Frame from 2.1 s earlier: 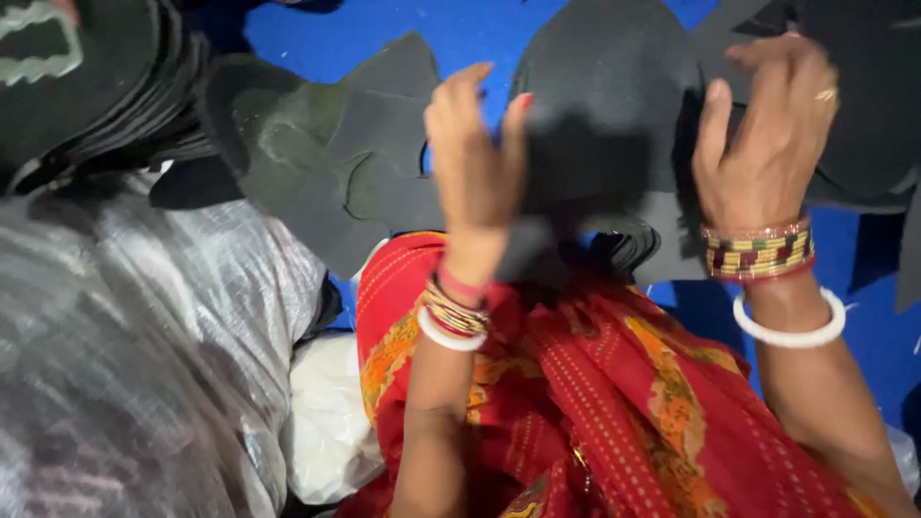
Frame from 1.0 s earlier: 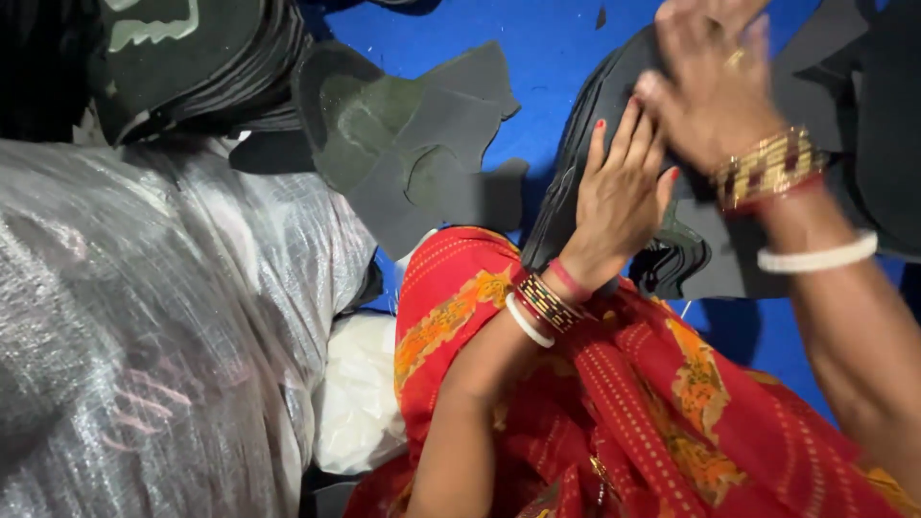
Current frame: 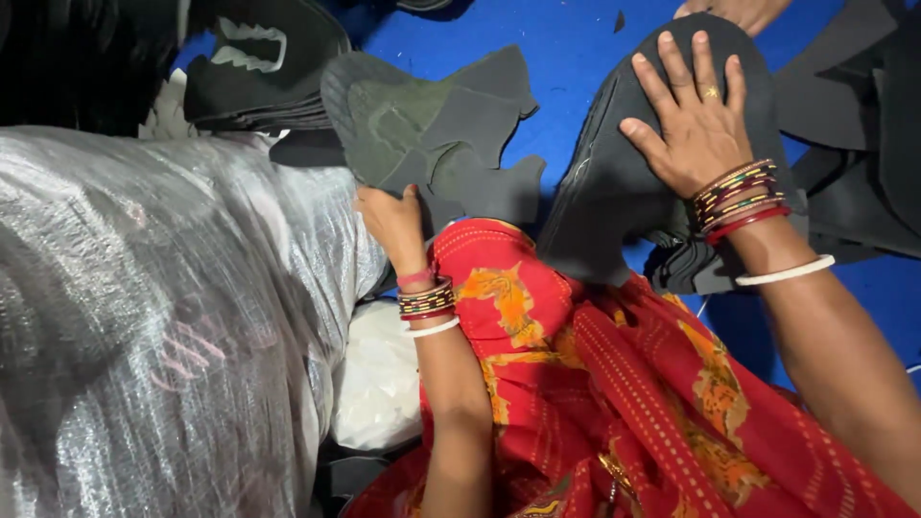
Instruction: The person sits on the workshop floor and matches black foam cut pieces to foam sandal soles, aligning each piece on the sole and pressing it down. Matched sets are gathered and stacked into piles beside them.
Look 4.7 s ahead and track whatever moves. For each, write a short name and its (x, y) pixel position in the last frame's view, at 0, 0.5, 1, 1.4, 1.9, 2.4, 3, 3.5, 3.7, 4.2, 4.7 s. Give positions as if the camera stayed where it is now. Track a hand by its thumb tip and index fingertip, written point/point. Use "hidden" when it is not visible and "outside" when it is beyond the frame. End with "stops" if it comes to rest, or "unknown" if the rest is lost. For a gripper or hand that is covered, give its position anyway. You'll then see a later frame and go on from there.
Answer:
black shoe upper with green glued patch: (432, 137) (632, 122) (762, 165) (736, 194) (675, 224) (675, 224) (675, 224) (675, 224) (675, 224) (675, 224) hidden
black foam toe piece: hidden hidden outside outside outside (877, 201) (726, 155) (728, 137) (718, 139) (709, 130) (738, 103)
left hand: (413, 189)/(370, 189) (481, 218)/(491, 178) (600, 204)/(580, 161) (602, 211)/(565, 162) (623, 217)/(570, 152) (701, 218)/(713, 152) (636, 178)/(625, 126) (648, 152)/(631, 113) (628, 151)/(615, 122) (614, 138)/(603, 110) (687, 175)/(694, 106)
right hand: (625, 126)/(638, 59) (782, 106)/(725, 53) (766, 229)/(804, 205) (856, 229)/(902, 207) outside unknown

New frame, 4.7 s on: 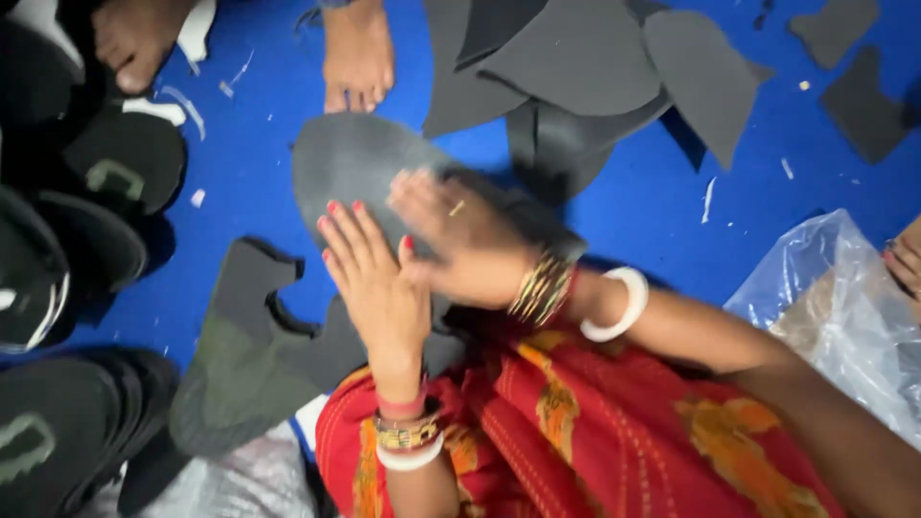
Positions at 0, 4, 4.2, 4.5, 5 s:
black shoe upper with green glued patch: (252, 360) hidden hidden (372, 290) (385, 227)

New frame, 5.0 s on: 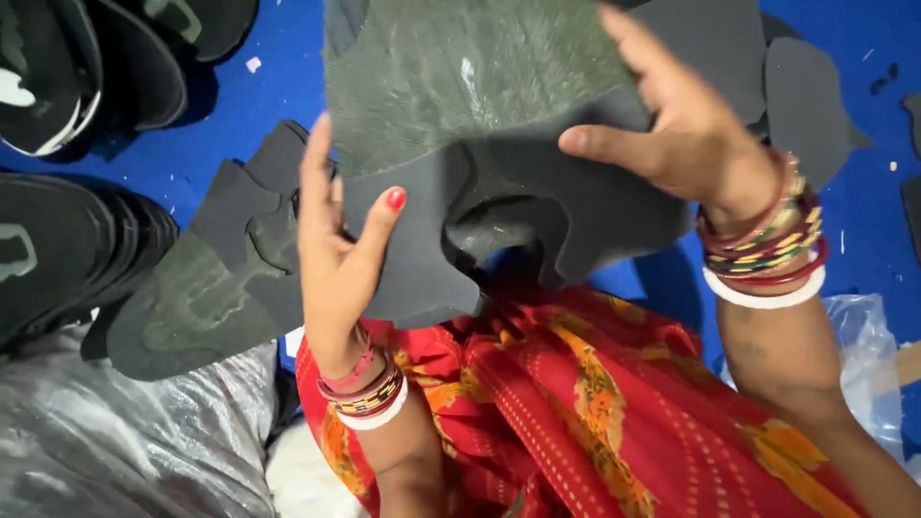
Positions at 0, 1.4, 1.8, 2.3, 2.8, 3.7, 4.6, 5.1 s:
black shoe upper with green glued patch: (482, 129) hidden (461, 277) (461, 277) (461, 277) hidden hidden hidden
black foam toe piece: (705, 50) (497, 123) (519, 198) (490, 142) (480, 120) (468, 97) stops
left hand: (396, 197)/(329, 127) (476, 249)/(465, 210) (443, 219)/(427, 182) (410, 192)/(392, 158) (400, 164)/(382, 145) (424, 156)/(392, 105) (504, 160)/(438, 100) (352, 194)/(325, 164)
right hand: (561, 155)/(570, 26) (585, 228)/(574, 197) (573, 184)/(556, 116) (519, 122)/(538, 68) (507, 106)/(541, 47) (447, 177)/(452, 93) (419, 107)/(403, 37) (398, 115)/(367, 60)

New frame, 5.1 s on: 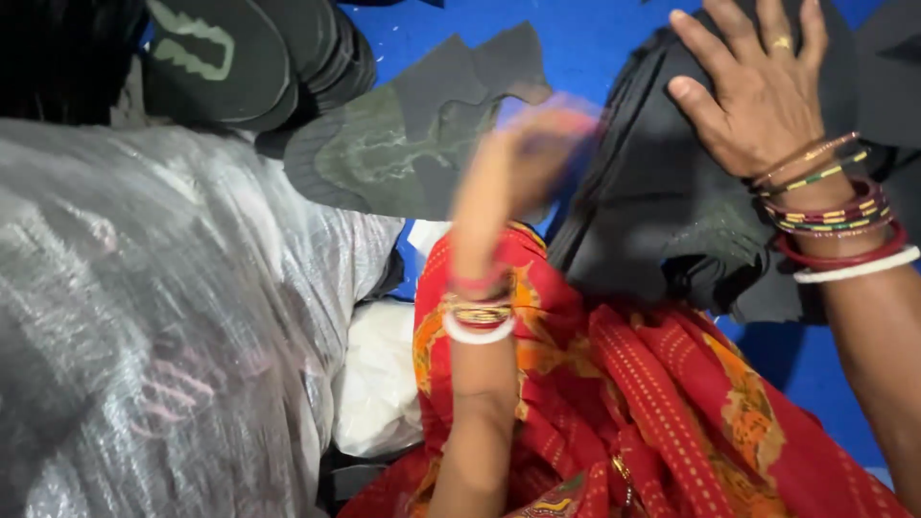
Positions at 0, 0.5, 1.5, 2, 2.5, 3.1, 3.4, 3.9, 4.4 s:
black shoe upper with green glued patch: (403, 144) (420, 137) (766, 142) (703, 231) stops
black foam toe piece: hidden hidden hidden (915, 97) (908, 137) (768, 134) (768, 113) (758, 110) (777, 100)
left hand: (561, 136)/(549, 97) (357, 147)/(333, 140) (640, 157)/(628, 113) (642, 142)/(619, 102) (684, 107)/(671, 48) (668, 153)/(664, 111) (671, 132)/(660, 90) (662, 123)/(637, 114) (653, 92)/(626, 78)
right hand: (671, 87)/(674, 21) (663, 87)/(668, 21) (806, 157)/(876, 106) outside outside (835, 162)/(905, 78) (838, 127)/(908, 39) (829, 126)/(882, 90) (809, 120)/(876, 62)

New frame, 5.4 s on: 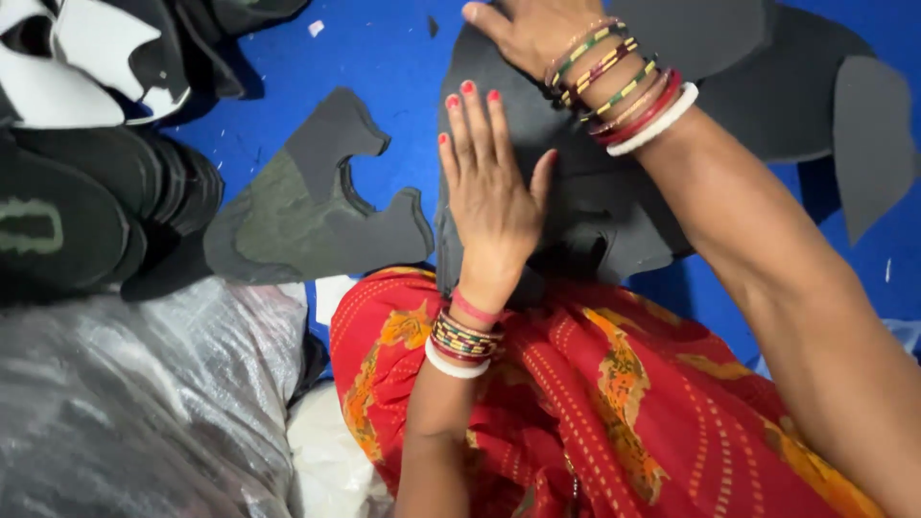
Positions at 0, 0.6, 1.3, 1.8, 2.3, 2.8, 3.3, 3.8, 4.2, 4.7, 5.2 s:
black shoe upper with green glued patch: (309, 201) (309, 201) (330, 197) (328, 206) (533, 168) (591, 114) (596, 122) (538, 253) stops
black foam toe piece: (698, 32) (698, 32) (698, 32) (698, 32) (698, 32) (698, 32) (668, 40) (649, 79) (621, 137) (572, 123) (566, 110)
left hand: (552, 150)/(486, 91) (288, 229)/(223, 256) (292, 229)/(226, 247) (241, 214)/(215, 214) unknown

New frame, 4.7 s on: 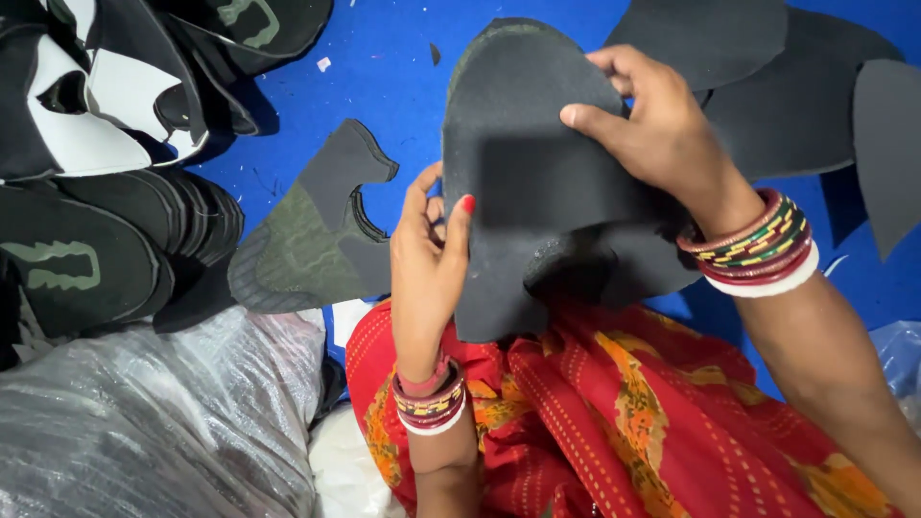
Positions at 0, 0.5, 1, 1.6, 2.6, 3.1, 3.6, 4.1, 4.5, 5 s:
black foam toe piece: (540, 144) (536, 131) (542, 127) (521, 119) stops
black shoe upper with green glued patch: (314, 230) (314, 230) (314, 230) (314, 230) (314, 230) (314, 230) (313, 224) (229, 302) (291, 311) (256, 283)
left hand: (469, 202)/(446, 164) (464, 183)/(435, 152) (464, 192)/(445, 194) (475, 179)/(449, 163) (549, 186)/(504, 137) (299, 230)/(236, 271) (318, 223)/(284, 226) (219, 291)/(184, 277) (301, 307)/(292, 280) (252, 301)/(310, 246)
right hand: (569, 115)/(576, 70) (558, 93)/(581, 41) (584, 109)/(636, 55) (566, 172)/(586, 110) (447, 122)/(426, 67) (467, 115)/(441, 80) (452, 119)/(420, 88) (419, 181)/(370, 114) (363, 252)/(292, 221) (283, 265)/(254, 239)

